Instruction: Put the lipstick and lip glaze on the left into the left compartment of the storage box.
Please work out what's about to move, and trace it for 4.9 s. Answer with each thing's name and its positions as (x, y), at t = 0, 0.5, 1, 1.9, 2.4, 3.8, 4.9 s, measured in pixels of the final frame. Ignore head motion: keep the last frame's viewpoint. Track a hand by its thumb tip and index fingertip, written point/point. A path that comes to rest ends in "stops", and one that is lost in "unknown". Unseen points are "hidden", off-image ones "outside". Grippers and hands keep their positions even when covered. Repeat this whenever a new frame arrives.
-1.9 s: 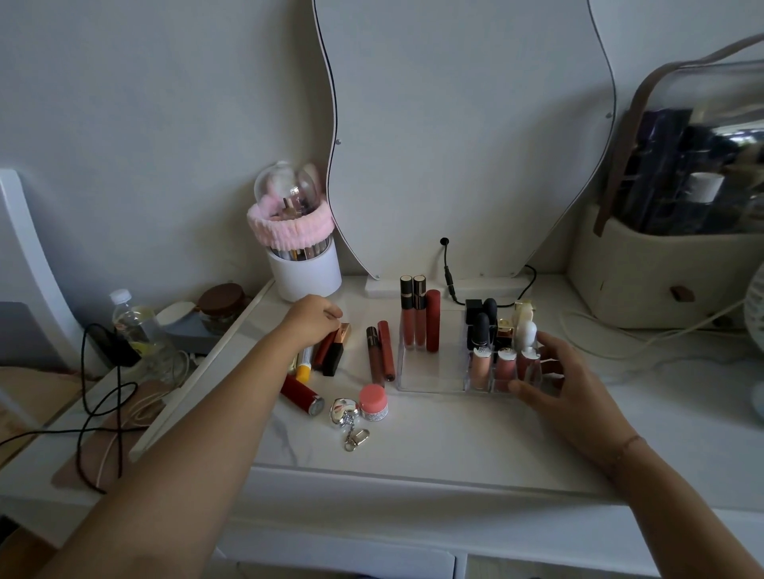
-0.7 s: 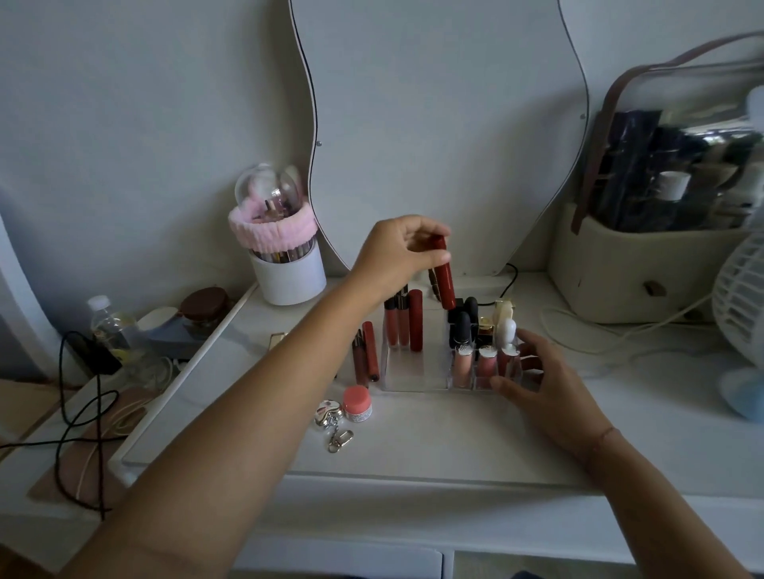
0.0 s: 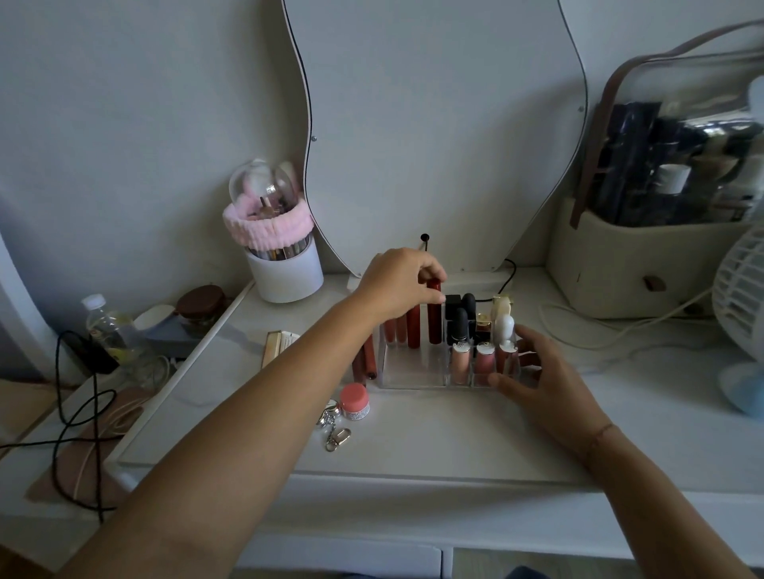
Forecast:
slim black and gold lipstick: (322, 349) (322, 349) (322, 349) (359, 306) (387, 326) (385, 332) (385, 332)
brownish lip glaze with dark cap: (358, 364) (358, 364) (358, 364) (358, 364) (358, 364) (351, 355) (400, 310)
left hand: (448, 299)/(446, 281) (448, 304)/(445, 281) (338, 308)/(331, 302) (362, 273)/(360, 256) (392, 305)/(390, 290) (359, 329)/(348, 333) (409, 283)/(405, 272)

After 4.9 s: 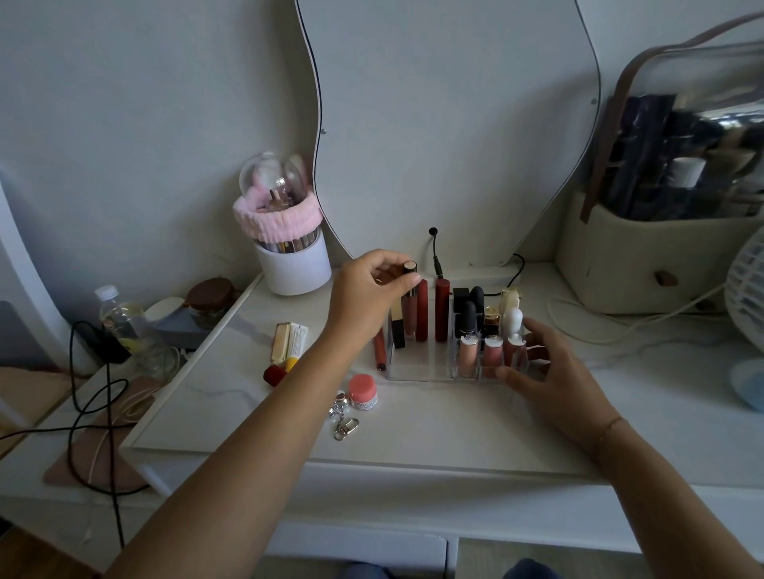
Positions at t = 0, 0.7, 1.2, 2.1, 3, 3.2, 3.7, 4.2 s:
bright red lip glaze tube: (380, 346) (380, 346) (380, 346) (371, 345) (353, 305) (358, 270) (431, 300) (429, 310)
left hand: (418, 276)/(414, 264) (414, 286)/(408, 269) (367, 258)/(365, 263) (379, 320)/(368, 315) (350, 274)/(352, 266) (351, 232)/(350, 216) (443, 275)/(437, 261) (442, 289)/(433, 273)

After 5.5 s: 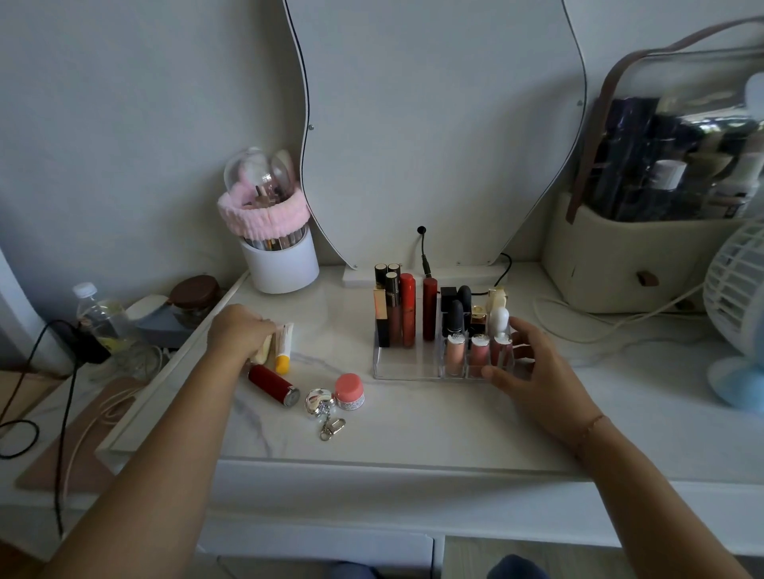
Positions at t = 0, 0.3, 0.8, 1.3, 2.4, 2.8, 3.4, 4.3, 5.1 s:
cream and gold lipstick: (263, 345) (278, 303) (421, 315) (427, 326) stops
white tube with yellow cap: (284, 347) (284, 347) (284, 347) (284, 347) (285, 354) (291, 318) (379, 318) (384, 328) (380, 313)
left hand: (274, 324)/(264, 336) (276, 279)/(267, 270) (423, 301)/(427, 280) (427, 317)/(428, 297) (299, 335)/(269, 334) (298, 302)/(290, 318) (386, 306)/(380, 294) (390, 318)/(373, 304) (289, 375)/(277, 376)

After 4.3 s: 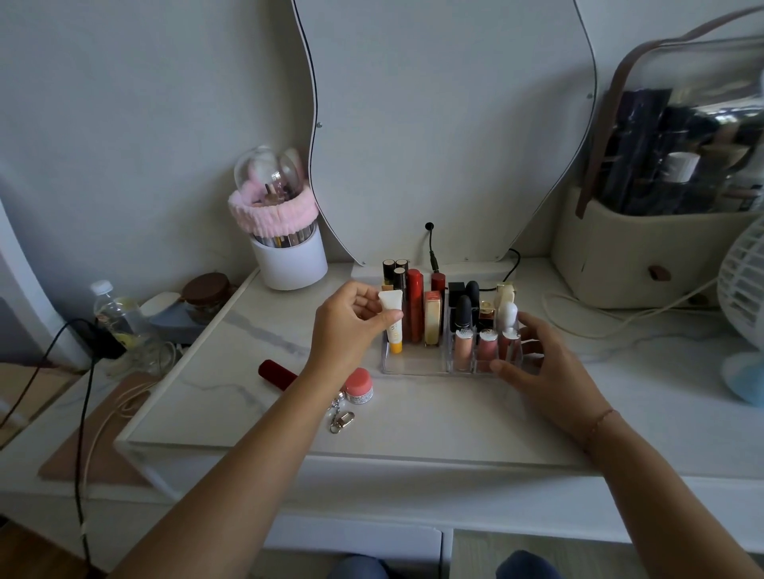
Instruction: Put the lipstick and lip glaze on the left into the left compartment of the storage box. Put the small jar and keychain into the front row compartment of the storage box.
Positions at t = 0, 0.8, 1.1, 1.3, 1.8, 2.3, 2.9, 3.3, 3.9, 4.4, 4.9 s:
white tube with yellow cap: (393, 321) (388, 305) stops
thick red lipstick with silver end: (278, 375) (282, 382) (302, 323) (376, 307) (417, 333) (429, 340) (432, 350) (418, 329) stops
shiny silver keychain: (339, 413) (339, 413) (339, 413) (339, 413) (339, 413) (339, 413) (339, 413) (339, 413) (339, 413) (329, 405) (347, 330)
left hand: (398, 313)/(381, 299) (299, 370)/(287, 371) (312, 311)/(300, 290) (387, 294)/(377, 266) (421, 321)/(419, 308) (421, 331)/(416, 300) (447, 353)/(439, 326) (430, 327)/(415, 315) (421, 326)/(401, 307) (341, 400)/(332, 381) (363, 333)/(351, 307)

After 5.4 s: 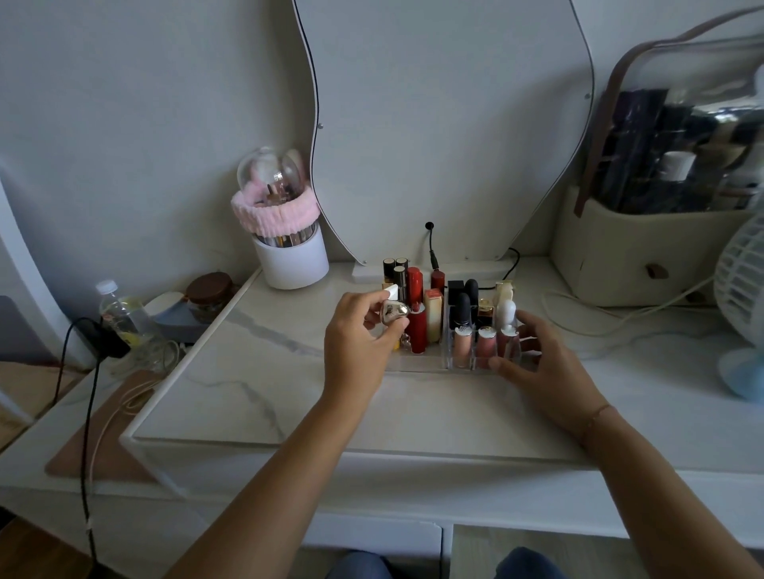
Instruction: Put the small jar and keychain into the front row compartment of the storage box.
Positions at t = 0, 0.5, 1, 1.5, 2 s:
shiny silver keychain: (394, 314) (394, 343) (400, 349) (400, 351) hidden
small jar with pink lid: hidden hidden hidden (370, 377) (429, 335)
left hand: (403, 321)/(390, 292) (400, 350)/(389, 325) (400, 350)/(395, 337) (379, 389)/(370, 368) (439, 339)/(423, 328)

